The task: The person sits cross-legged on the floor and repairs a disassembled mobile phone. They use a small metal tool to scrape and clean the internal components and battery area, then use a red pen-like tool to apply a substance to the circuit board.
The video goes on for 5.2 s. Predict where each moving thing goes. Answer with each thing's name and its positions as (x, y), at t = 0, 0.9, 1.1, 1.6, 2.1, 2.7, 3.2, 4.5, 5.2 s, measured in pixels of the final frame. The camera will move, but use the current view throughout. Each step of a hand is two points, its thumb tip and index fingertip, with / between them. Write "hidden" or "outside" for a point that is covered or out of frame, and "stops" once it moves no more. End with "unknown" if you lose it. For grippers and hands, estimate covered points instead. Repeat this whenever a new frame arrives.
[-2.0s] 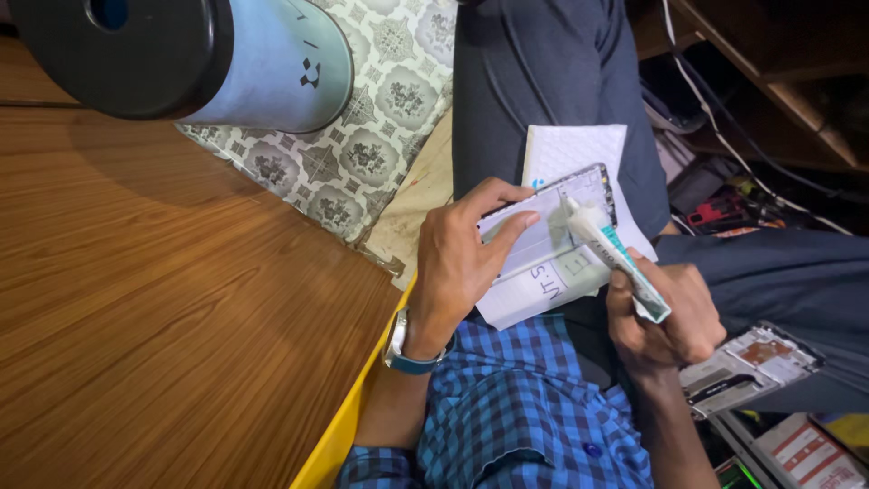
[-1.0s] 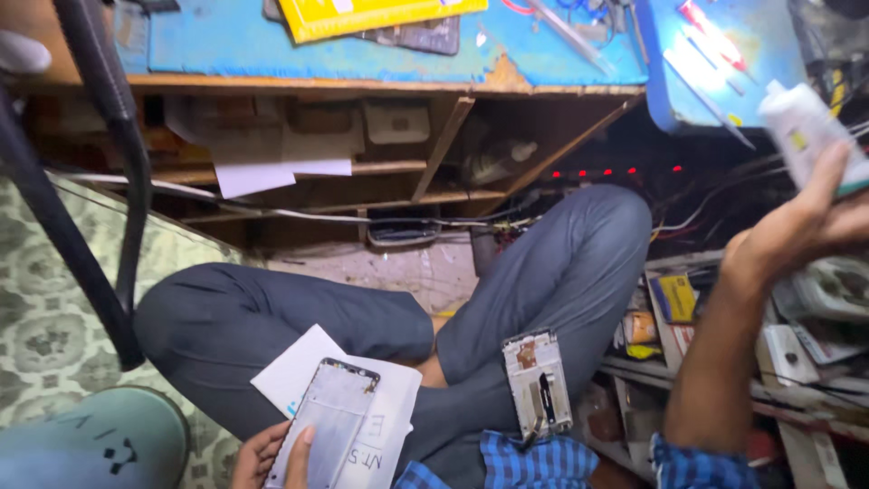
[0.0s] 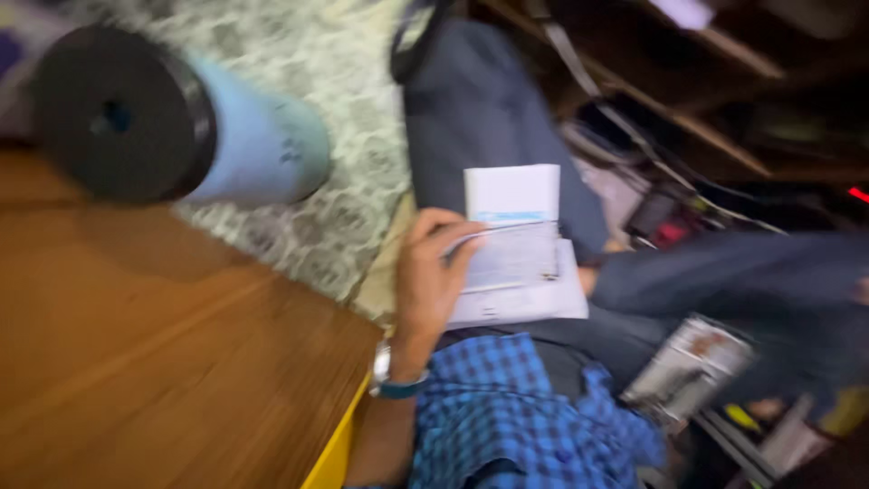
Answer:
metal tweezers: outside (603, 226) (606, 222) (606, 214) (592, 225) (593, 230) (643, 253) (573, 322) (564, 321)
silver phone mid-frame: (505, 255) (502, 249) (504, 243) (523, 242) (505, 246) (501, 250) (507, 253) (514, 241) (519, 238)
left hand: (480, 241)/(477, 228) (483, 231)/(484, 218) (484, 226)/(484, 214) (498, 219)/(498, 206) (479, 229)/(481, 219) (480, 232)/(481, 221) (490, 245)/(483, 223) (499, 263)/(502, 240) (501, 267)/(505, 242)
right hand: (770, 273)/(768, 256) (587, 226)/(590, 220) (591, 222)/(594, 213) (591, 218)/(588, 212) (576, 229)/(578, 222) (579, 230)/(583, 221) (619, 242)/(619, 231) (564, 295)/(565, 291) (560, 298)/(557, 299)

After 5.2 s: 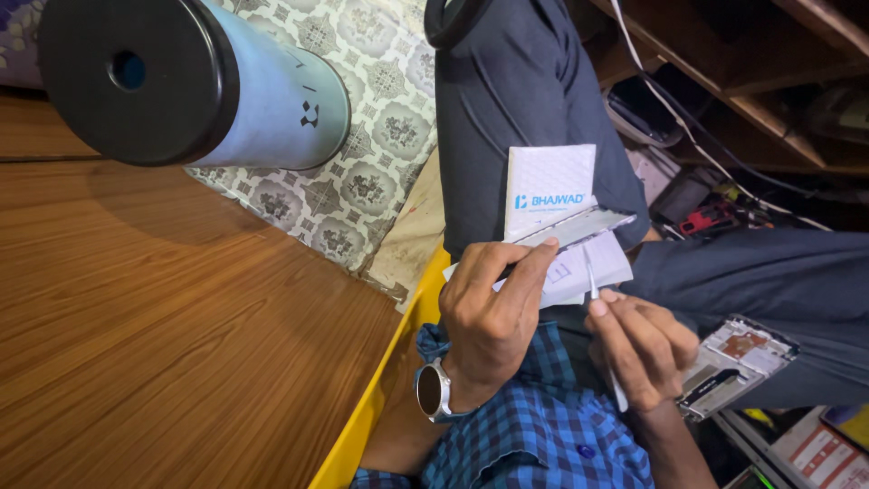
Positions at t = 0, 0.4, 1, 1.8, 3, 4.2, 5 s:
metal tweezers: (603, 326) (606, 335) (610, 326) (586, 338) outside hidden hidden
silver phone mid-frame: (563, 234) (561, 235) (557, 235) (560, 238) (546, 231) (549, 274) (563, 264)
left hand: (539, 264)/(548, 238) (538, 264)/(547, 238) (535, 261)/(542, 237) (525, 269)/(541, 242) (521, 236)/(532, 220) (531, 267)/(528, 251) (574, 251)/(575, 241)
right hand: (596, 299)/(595, 301) (596, 299)/(594, 301) (609, 291)/(603, 292) (594, 315)/(594, 315) outside (592, 284)/(596, 268) (640, 244)/(655, 211)

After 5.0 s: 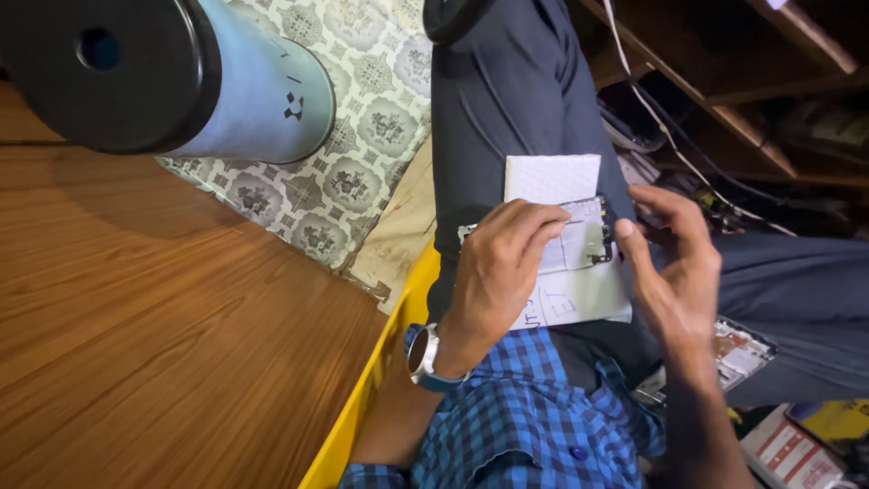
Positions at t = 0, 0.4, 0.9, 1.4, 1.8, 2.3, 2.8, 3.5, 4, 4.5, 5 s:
silver phone mid-frame: (546, 239) (545, 240) (541, 237) (551, 241) (552, 238) (548, 239) (551, 239) (550, 240) (552, 238) (554, 238) (567, 253)
tiny phone flex component: (567, 237) (577, 236) (592, 238) (571, 213) stops
left hand: (557, 227)/(559, 216) (566, 237)/(569, 226) (564, 244)/(570, 229) (550, 225)/(553, 209) (552, 219)/(554, 205) (549, 216)/(552, 203) (547, 216)/(549, 205) (554, 220)/(554, 204) (547, 230)/(542, 196) (550, 230)/(543, 202) (556, 258)/(556, 232)
right hand: (621, 224)/(635, 192) (598, 240)/(609, 214) (600, 250)/(601, 242) (583, 228)/(604, 193) (575, 224)/(582, 209) (568, 220)/(575, 212) (572, 220)/(572, 211) (570, 219)/(573, 211) (579, 215)/(573, 204) (572, 216)/(572, 206) (594, 250)/(605, 210)

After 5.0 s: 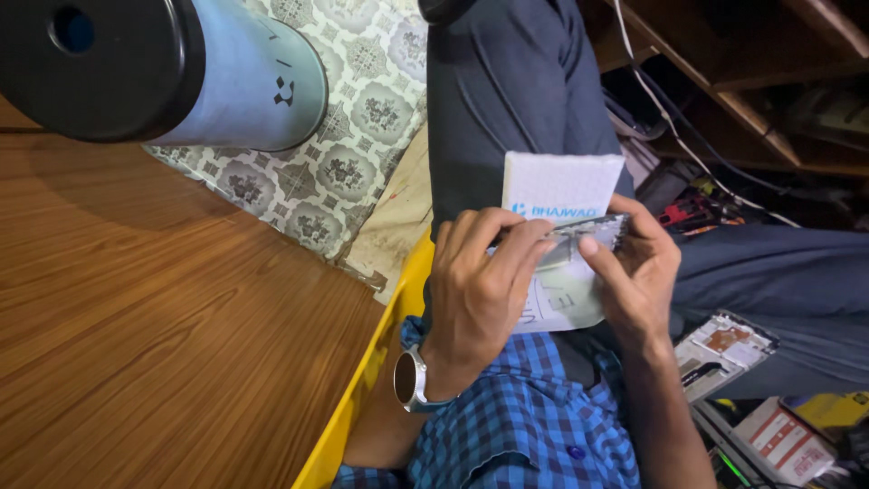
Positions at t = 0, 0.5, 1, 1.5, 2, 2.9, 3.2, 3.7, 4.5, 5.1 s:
silver phone mid-frame: (557, 242) (577, 249) (573, 250) (577, 254) (545, 226) (571, 230) (565, 235) stops
white BHAJWAD foam pouch: (561, 194) (581, 194) (567, 196) (570, 201) (551, 164) stops
left hand: (546, 247)/(545, 221) (565, 270)/(574, 240) (575, 265)/(574, 243) (572, 280)/(582, 257) (535, 224)/(544, 205) (555, 246)/(562, 225) (560, 261)/(570, 244) (568, 257)/(556, 267) (563, 270)/(574, 246) (566, 258)/(572, 240)
right hand: (585, 239)/(596, 198) (622, 242)/(632, 200) (624, 238)/(628, 205) (629, 255)/(639, 219) (595, 221)/(614, 168) (597, 230)/(636, 221) (603, 236)/(606, 241) (594, 246)/(597, 251) (619, 247)/(645, 201) (610, 242)/(617, 208)

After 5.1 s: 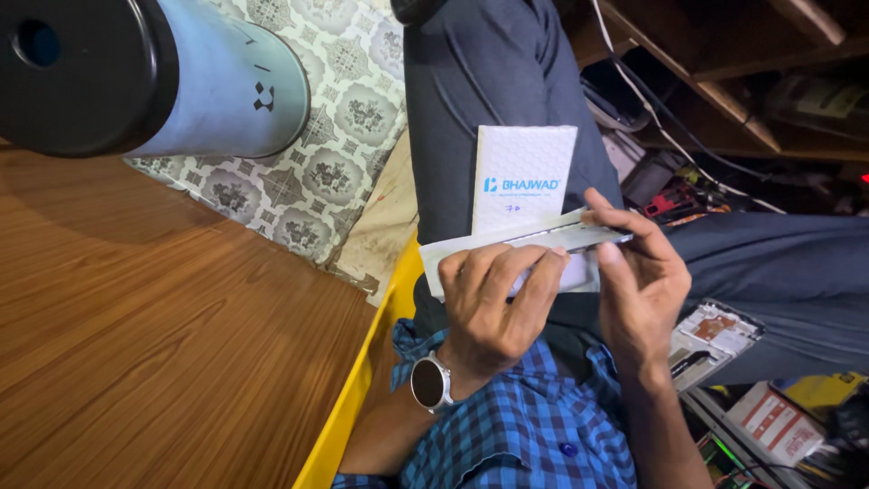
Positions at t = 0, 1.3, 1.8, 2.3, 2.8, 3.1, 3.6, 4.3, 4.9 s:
silver phone mid-frame: (554, 243) (554, 240) (537, 231) (532, 235) (554, 231) (562, 236) (555, 243) (554, 229) (512, 298)
white BHAJWAD foam pouch: (523, 181) (523, 181) (523, 181) (523, 181) (523, 181) (523, 181) (523, 181) (534, 219) (556, 203)
left hand: (555, 264)/(560, 247) (550, 262)/(558, 242) (519, 217)/(521, 201) (517, 219)/(525, 200) (522, 216)/(514, 201) (524, 223)/(510, 202) (513, 236)/(515, 204) (498, 234)/(473, 195) (504, 219)/(504, 207)
right hand: (599, 245)/(604, 210) (592, 236)/(611, 196) (559, 210)/(576, 184) (558, 202)/(573, 182) (857, 400)/(820, 358) (868, 425)/(868, 404) (560, 287)/(617, 231) (561, 265)/(586, 227) (547, 283)/(563, 231)

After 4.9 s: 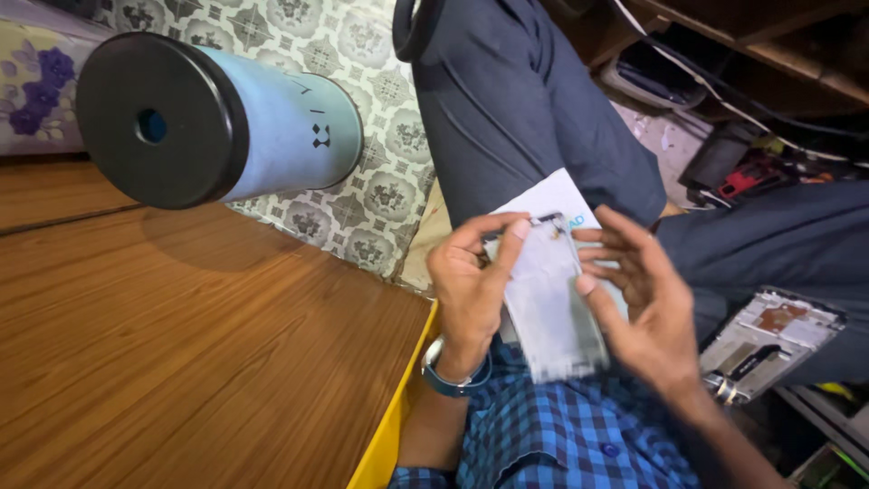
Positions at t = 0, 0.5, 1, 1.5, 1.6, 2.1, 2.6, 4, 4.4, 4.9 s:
silver phone mid-frame: (550, 299) (570, 299) (571, 298) (773, 284) (788, 293) (583, 251) (555, 226) (611, 232) stops
phone display assembly with black flex cable: (766, 346) (766, 346) (766, 346) (766, 346) (766, 346) (766, 346) (766, 346) (712, 258) (686, 243) (692, 256)
white BHAJWAD foam pouch: (554, 204) (554, 204) (554, 204) (554, 204) (554, 204) (522, 221) (494, 178) (588, 175) stops
white sleeve with handwriting: (604, 302) (604, 302) (604, 302) (602, 285) (602, 289) (557, 275) (515, 228) (570, 259) stops
left hand: (525, 227)/(525, 215) (560, 238)/(559, 229) (557, 239)/(558, 228) (593, 302)/(588, 245) (592, 301)/(590, 253) (518, 233)/(494, 215) (516, 235)/(474, 173) (657, 208)/(749, 203) (628, 192)/(716, 186) (625, 205)/(715, 242)
right hand: (584, 278)/(593, 225) (597, 249)/(585, 234) (590, 260)/(585, 229) (812, 286)/(814, 263) (845, 296)/(840, 277) (607, 236)/(623, 198) (570, 218)/(602, 157) (787, 298)/(804, 287) (684, 329)/(714, 303) (690, 324)/(712, 317)

